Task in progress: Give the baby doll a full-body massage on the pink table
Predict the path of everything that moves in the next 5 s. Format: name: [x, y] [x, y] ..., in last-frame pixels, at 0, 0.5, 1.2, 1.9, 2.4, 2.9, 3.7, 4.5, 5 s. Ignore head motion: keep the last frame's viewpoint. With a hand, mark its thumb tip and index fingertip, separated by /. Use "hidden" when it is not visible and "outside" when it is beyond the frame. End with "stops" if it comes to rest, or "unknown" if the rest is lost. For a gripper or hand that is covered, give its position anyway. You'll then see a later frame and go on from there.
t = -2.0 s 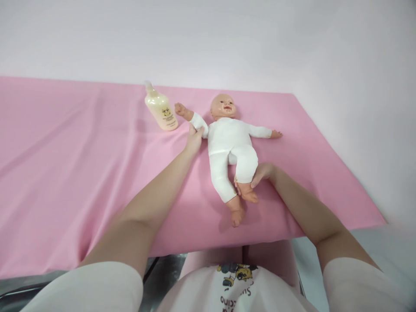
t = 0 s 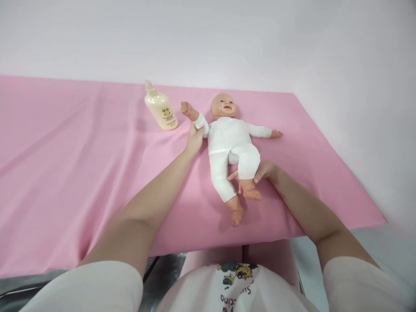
left hand: [205, 127]/[202, 121] [217, 135]/[220, 128] [206, 126]/[203, 121] [207, 127]/[207, 122] [214, 133]/[219, 127] [204, 125]/[202, 121] [210, 129]/[209, 126] [210, 130]/[209, 126] [197, 124]/[194, 121]
right hand: [257, 183]/[230, 184] [250, 147]/[236, 152] [258, 170]/[239, 181] [263, 170]/[240, 181] [245, 153]/[240, 159] [258, 169]/[239, 179] [257, 168]/[240, 176] [253, 159]/[235, 164] [257, 187]/[231, 185]

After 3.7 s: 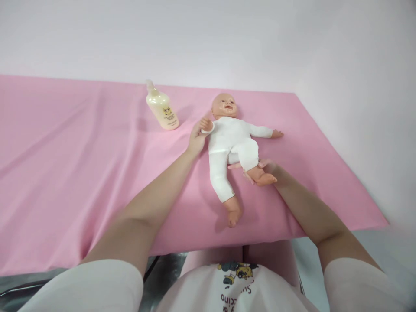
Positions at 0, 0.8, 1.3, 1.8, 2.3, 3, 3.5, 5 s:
left hand: [211, 129]/[210, 126] [211, 130]/[210, 126] [198, 124]/[195, 121] [211, 129]/[210, 127] [211, 135]/[218, 131] [204, 129]/[203, 121] [213, 131]/[213, 126] [201, 127]/[201, 123]
right hand: [258, 168]/[241, 176] [254, 159]/[236, 164] [258, 187]/[231, 185] [255, 170]/[234, 170] [247, 161]/[237, 164] [258, 187]/[231, 189] [256, 175]/[231, 177] [255, 188]/[234, 194]

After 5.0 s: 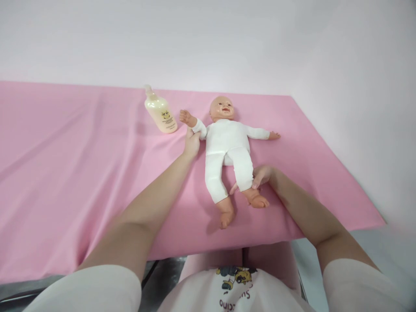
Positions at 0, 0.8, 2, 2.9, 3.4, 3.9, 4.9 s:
left hand: [199, 130]/[199, 126] [214, 139]/[219, 131] [203, 129]/[196, 124] [215, 137]/[218, 130] unknown
right hand: [254, 190]/[233, 196] [245, 146]/[239, 154] [259, 189]/[234, 188] [249, 141]/[236, 152] [259, 175]/[231, 181] [262, 152]/[232, 175] [253, 151]/[238, 165]

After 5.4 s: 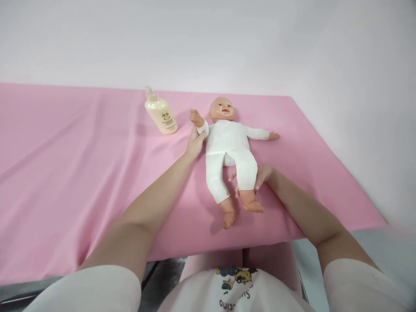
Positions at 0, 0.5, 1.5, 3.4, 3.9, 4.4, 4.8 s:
left hand: [206, 130]/[204, 124] [214, 136]/[213, 128] unknown
right hand: [260, 191]/[230, 183] [254, 153]/[238, 156] [251, 188]/[232, 187] [249, 186]/[229, 184] [256, 160]/[236, 167] [245, 143]/[238, 157] [248, 156]/[236, 163]

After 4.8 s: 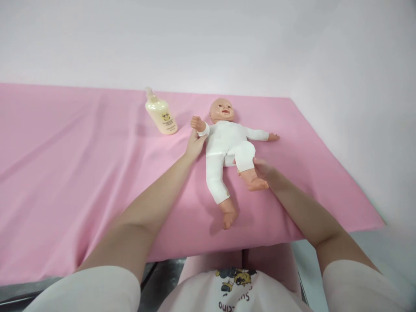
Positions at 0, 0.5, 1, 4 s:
left hand: [208, 133]/[205, 127] [200, 129]/[196, 126] [204, 131]/[200, 127] unknown
right hand: [248, 157]/[236, 164] [246, 184]/[230, 178] [244, 176]/[230, 173] [248, 167]/[230, 173]

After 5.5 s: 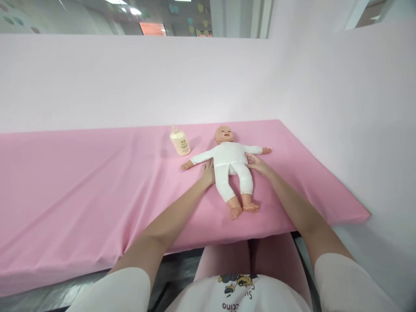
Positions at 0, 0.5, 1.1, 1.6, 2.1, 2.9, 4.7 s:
left hand: [226, 172]/[221, 161] [231, 190]/[236, 186] [222, 196]/[234, 190] [206, 197]/[221, 198] [219, 171]/[225, 177] [221, 210]/[234, 203] [214, 194]/[233, 201]
right hand: [243, 165]/[242, 155] [247, 155]/[241, 157] [257, 145]/[256, 145] [252, 143]/[256, 138] [238, 152]/[240, 144] [250, 147]/[253, 145] unknown

